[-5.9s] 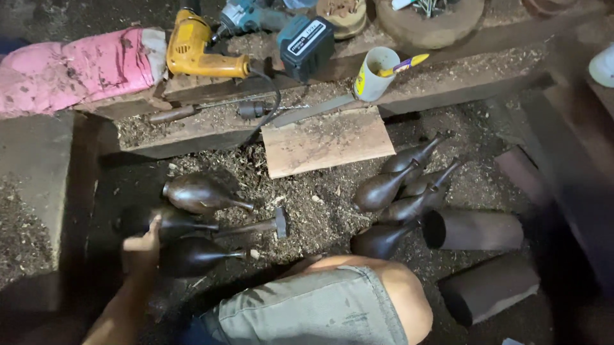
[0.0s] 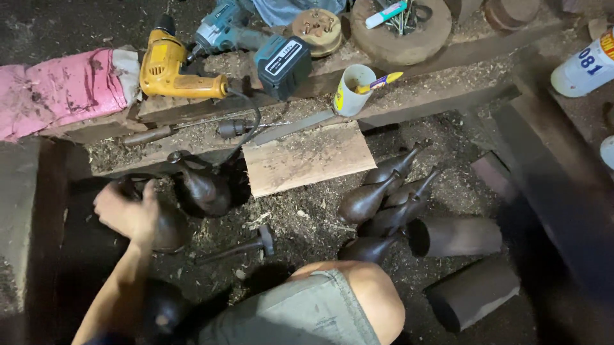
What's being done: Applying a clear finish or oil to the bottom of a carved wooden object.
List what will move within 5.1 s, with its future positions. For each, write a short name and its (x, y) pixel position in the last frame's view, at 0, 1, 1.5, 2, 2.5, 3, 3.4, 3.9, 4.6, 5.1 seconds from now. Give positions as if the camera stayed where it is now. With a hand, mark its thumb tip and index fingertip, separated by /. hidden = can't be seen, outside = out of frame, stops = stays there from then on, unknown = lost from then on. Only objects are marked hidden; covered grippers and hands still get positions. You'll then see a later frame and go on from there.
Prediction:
dark wooden vase: (367, 249) (367, 249) (367, 249) (367, 249) (397, 242) (425, 235) outside outside outside outside
dark wooden vase: (160, 309) (160, 309) (134, 266) hidden hidden hidden hidden hidden hidden hidden
left hand: (157, 182)/(124, 187) (100, 223)/(86, 227) (100, 224)/(97, 234) (344, 258)/(344, 236) unknown

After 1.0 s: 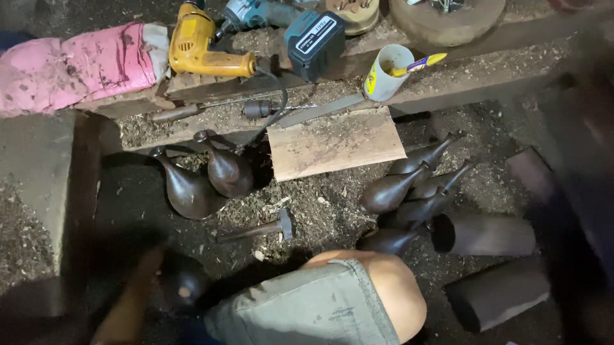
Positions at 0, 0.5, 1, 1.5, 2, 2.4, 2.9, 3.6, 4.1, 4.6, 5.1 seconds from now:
dark wooden vase: (386, 240) (386, 240) (386, 240) (419, 234) (452, 228) outside outside outside outside outside outside
dark wooden vase: (179, 282) (162, 234) hidden hidden hidden hidden hidden hidden hidden hidden hidden
left hand: (132, 191)/(120, 194) (133, 192)/(130, 201) (363, 244)/(366, 223) unknown

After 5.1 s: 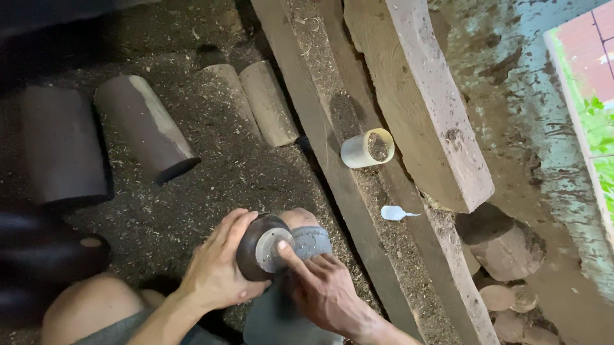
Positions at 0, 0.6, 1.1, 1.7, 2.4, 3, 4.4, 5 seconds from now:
right hand: (294, 285)/(284, 240) (295, 288)/(278, 246) (307, 285)/(295, 253) (285, 286)/(273, 246) (283, 292)/(270, 253) (292, 300)/(281, 258) (294, 301)/(284, 261) (298, 292)/(290, 250)

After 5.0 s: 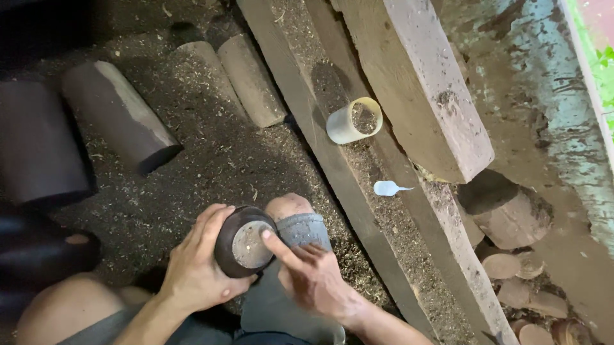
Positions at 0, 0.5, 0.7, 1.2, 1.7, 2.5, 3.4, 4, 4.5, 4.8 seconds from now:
right hand: (285, 277)/(271, 237) (282, 276)/(272, 240) (282, 279)/(273, 244) (285, 281)/(274, 244) (284, 286)/(275, 248) (291, 282)/(278, 244) (290, 281)/(279, 245) (287, 251)/(284, 239) (285, 252)/(289, 245) (289, 250)/(288, 239)

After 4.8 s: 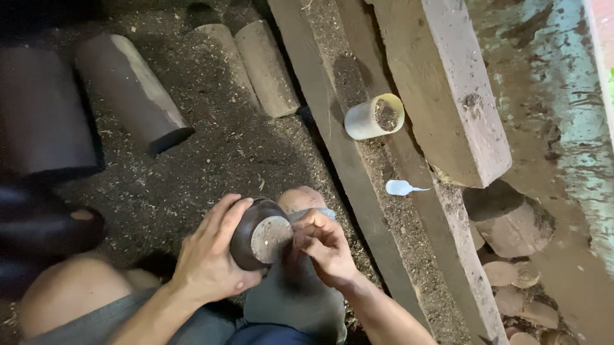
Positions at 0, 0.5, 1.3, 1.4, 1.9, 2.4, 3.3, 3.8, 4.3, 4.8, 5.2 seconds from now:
right hand: (298, 242)/(298, 231) (288, 239)/(292, 237) (302, 250)/(294, 240) (295, 269)/(286, 251) (301, 275)/(290, 241) (300, 280)/(288, 247) (296, 274)/(290, 241) (299, 275)/(292, 240) (303, 271)/(296, 240) (296, 273)/(282, 239) (292, 278)/(285, 242)

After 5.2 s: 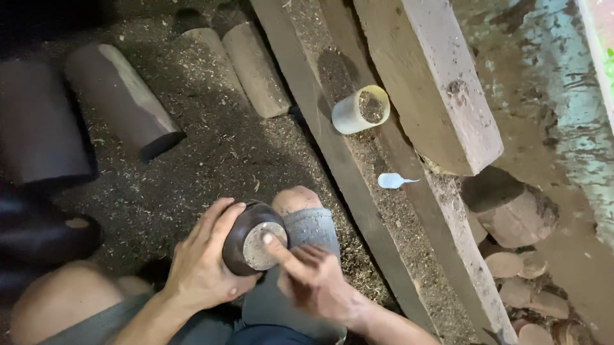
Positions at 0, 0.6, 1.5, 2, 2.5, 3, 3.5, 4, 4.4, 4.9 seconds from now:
right hand: (285, 275)/(274, 238) (285, 288)/(268, 254) (298, 278)/(281, 250) (299, 265)/(284, 234) (294, 274)/(279, 239) (380, 127)/(380, 118) (372, 109)/(376, 102) (271, 247)/(275, 238) (270, 280)/(266, 241) (269, 286)/(267, 249)

